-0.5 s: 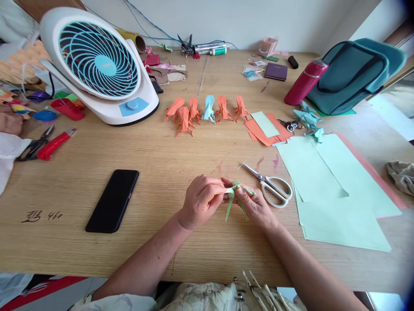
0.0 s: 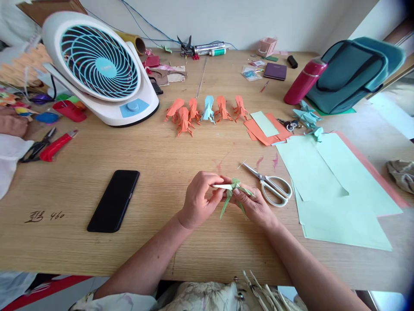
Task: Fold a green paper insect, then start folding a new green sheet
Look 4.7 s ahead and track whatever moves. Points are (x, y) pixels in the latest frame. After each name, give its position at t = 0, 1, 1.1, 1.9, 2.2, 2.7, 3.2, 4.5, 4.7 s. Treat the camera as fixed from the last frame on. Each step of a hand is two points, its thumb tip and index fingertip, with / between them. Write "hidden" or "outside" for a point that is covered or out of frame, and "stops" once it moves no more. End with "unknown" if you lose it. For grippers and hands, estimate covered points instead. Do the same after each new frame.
left hand: (221, 186)/(224, 185) (233, 190)/(231, 192) (232, 189)/(232, 192) (226, 186)/(229, 182) (226, 187)/(229, 185) (225, 189)/(225, 189) (223, 188)/(228, 187) (222, 188)/(227, 191) (223, 188)/(227, 191)
right hand: (234, 190)/(221, 178) (229, 192)/(217, 192) (228, 191)/(217, 193) (230, 188)/(228, 199) (226, 193)/(230, 204) (224, 195)/(231, 206) (227, 193)/(226, 203) (229, 191)/(219, 199) (229, 191)/(219, 196)

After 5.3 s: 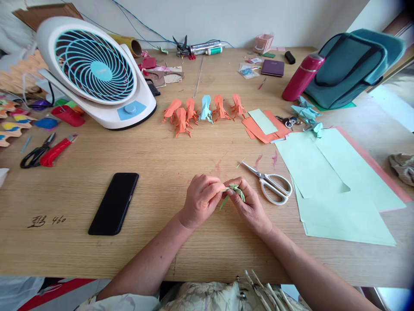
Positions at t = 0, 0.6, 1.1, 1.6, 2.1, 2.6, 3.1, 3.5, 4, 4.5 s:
green paper insect: (234, 189) (236, 187) (236, 189) (233, 192) (235, 185) (236, 189) (231, 191) (223, 183) (227, 184) (227, 185)
left hand: (221, 188)/(226, 190) (228, 185)/(224, 193) (218, 177)/(224, 188) (226, 191)/(222, 196) (229, 186)/(227, 189) (235, 196)/(229, 196) (236, 202)/(237, 193) (231, 191)/(222, 190) (232, 192)/(234, 190) (232, 189)/(232, 192)
right hand: (228, 192)/(227, 193) (232, 186)/(232, 189) (233, 189)/(231, 189) (230, 191)/(227, 193) (236, 185)/(230, 186) (236, 189)/(233, 195) (232, 191)/(228, 167) (237, 182)/(235, 183) (234, 189)/(236, 191) (237, 184)/(236, 192)

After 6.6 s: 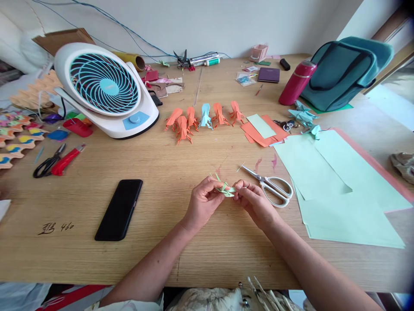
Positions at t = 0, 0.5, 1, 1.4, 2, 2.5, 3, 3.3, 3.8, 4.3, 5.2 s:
green paper insect: (226, 190) (221, 187) (219, 184) (221, 186) (220, 188) (218, 188) (219, 188) (219, 189) (220, 189) (220, 189) (226, 195)
left hand: (229, 193)/(229, 191) (230, 190)/(225, 189) (226, 186)/(223, 190) (229, 189)/(223, 194) (232, 191)/(228, 192) (232, 191)/(228, 193) (232, 191)/(229, 193) (231, 190)/(230, 192) (234, 196)/(230, 192) (232, 194)/(229, 192) (233, 198)/(231, 200)
right hand: (236, 185)/(237, 193) (235, 186)/(236, 194) (229, 192)/(230, 185) (233, 191)/(231, 194) (237, 192)/(233, 194) (237, 193)/(229, 195) (237, 193)/(230, 196) (237, 192)/(231, 196) (239, 192)/(234, 194) (233, 191)/(235, 194) (232, 194)/(235, 199)

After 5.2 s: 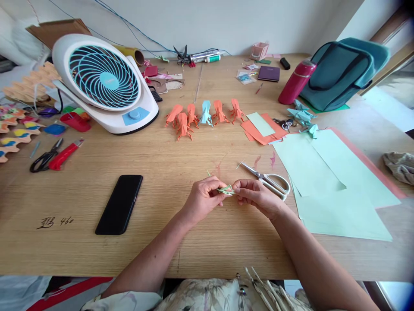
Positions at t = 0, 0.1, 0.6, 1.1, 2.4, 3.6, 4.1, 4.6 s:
left hand: (233, 194)/(231, 196) (234, 195)/(231, 197) (236, 197)/(233, 197) (238, 205)/(235, 202) (236, 201)/(233, 198) (235, 195)/(229, 195) (233, 193)/(227, 195) (231, 189)/(226, 193)
right hand: (232, 190)/(234, 194) (232, 192)/(235, 196) (232, 196)/(233, 196) (235, 202)/(233, 197) (231, 197)/(234, 192) stops

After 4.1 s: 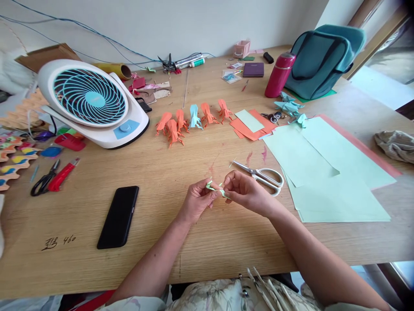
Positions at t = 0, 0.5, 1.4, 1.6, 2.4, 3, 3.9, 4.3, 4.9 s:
green paper insect: (215, 189) (212, 187) (210, 186) (209, 186) (210, 186) (207, 188) (207, 190) stops
left hand: (224, 193)/(220, 195) (222, 190)/(218, 194) (219, 189)/(217, 192) (216, 186)/(216, 191) (218, 187)/(218, 188) (217, 190)/(217, 191) (221, 194)/(218, 195) stops
right hand: (222, 194)/(226, 187) (220, 194)/(224, 192) (224, 191)/(223, 194) (225, 190)/(223, 194) (223, 191)/(222, 191) (223, 191)/(221, 193) (225, 194)/(223, 197) (223, 187)/(224, 185) (223, 188)/(223, 182)

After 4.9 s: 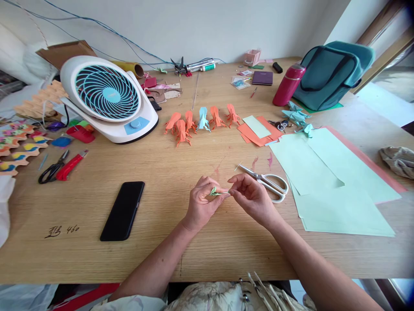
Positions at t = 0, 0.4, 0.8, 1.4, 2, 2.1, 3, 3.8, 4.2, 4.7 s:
left hand: (230, 193)/(228, 194) (230, 194)/(231, 192) (224, 187)/(223, 188) (228, 190)/(226, 190) (231, 193)/(227, 194) stops
right hand: (230, 190)/(230, 184) (232, 190)/(230, 181) (233, 190)/(231, 188) (236, 190)/(231, 192) stops

